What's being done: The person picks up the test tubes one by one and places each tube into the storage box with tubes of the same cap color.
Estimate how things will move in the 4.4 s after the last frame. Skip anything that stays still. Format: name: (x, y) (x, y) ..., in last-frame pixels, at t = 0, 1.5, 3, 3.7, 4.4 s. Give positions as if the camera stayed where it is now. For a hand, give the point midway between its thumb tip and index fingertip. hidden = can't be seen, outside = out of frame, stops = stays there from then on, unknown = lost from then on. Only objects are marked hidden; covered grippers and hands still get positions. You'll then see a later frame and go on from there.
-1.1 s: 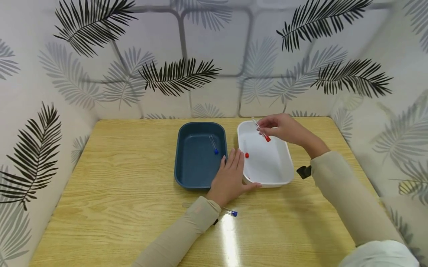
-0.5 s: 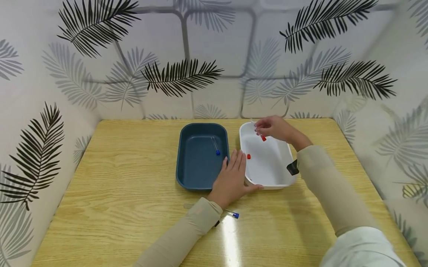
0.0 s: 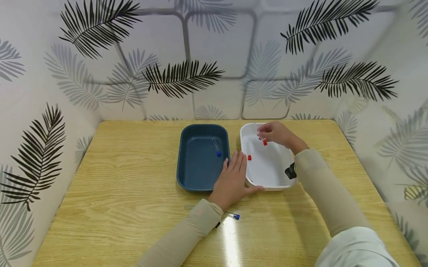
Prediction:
clear test tube with red cap: (261, 136) (263, 145) (258, 148) (255, 151) (255, 151)
right hand: (256, 134) (257, 143) (255, 143) (255, 139) (264, 150)

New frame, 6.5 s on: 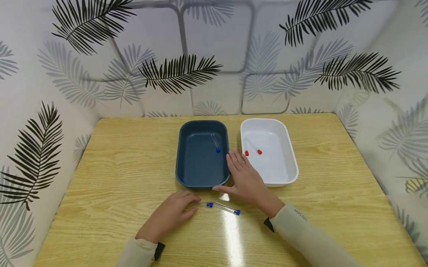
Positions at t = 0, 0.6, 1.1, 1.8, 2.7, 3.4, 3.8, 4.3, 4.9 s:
clear test tube with blue cap: (199, 204) (199, 204) (200, 205) (197, 208) (202, 195) (209, 147) (217, 131) (211, 132) (205, 139)
left hand: (202, 200) (205, 200) (206, 200) (203, 202) (207, 192) (215, 148) (222, 132) (218, 131) (211, 138)

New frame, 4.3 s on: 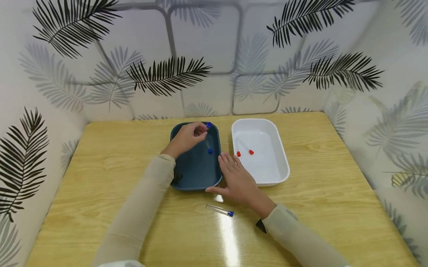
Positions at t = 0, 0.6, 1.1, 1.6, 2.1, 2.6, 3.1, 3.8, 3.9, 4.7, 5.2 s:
clear test tube with blue cap: (203, 133) (197, 141) (195, 142) (193, 144) (193, 143) (194, 144) (194, 144) (198, 146) stops
left hand: (209, 132) (203, 139) (201, 140) (199, 142) (199, 142) (199, 143) (200, 143) (201, 143) (201, 142) (202, 132) (197, 135)

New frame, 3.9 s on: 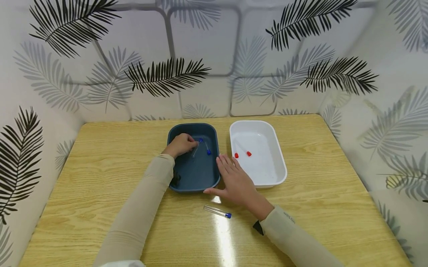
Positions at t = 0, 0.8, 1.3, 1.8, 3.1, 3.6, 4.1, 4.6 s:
left hand: (199, 144) (200, 133) (195, 137) (182, 145) (179, 191) (194, 200) (205, 201) (209, 206)

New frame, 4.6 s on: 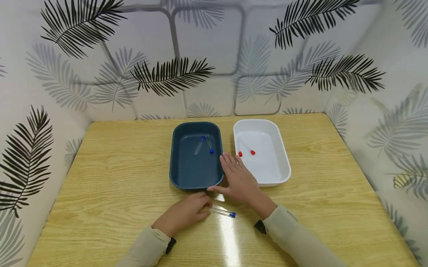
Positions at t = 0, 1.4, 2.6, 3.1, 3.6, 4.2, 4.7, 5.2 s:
clear test tube with blue cap: (222, 212) (226, 225) (223, 198) (204, 159) (203, 135) (198, 124) (198, 125) (198, 129)
left hand: (213, 204) (226, 219) (221, 194) (208, 159) (206, 134) (203, 123) (203, 124) (202, 128)

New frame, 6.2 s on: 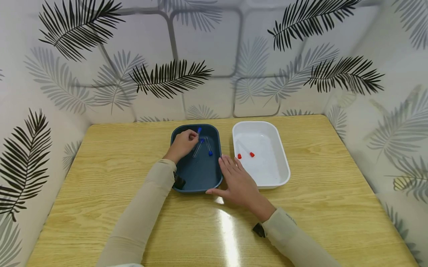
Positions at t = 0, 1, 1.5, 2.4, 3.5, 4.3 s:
left hand: (201, 137) (198, 140) (198, 140) (199, 139) (199, 127) unknown

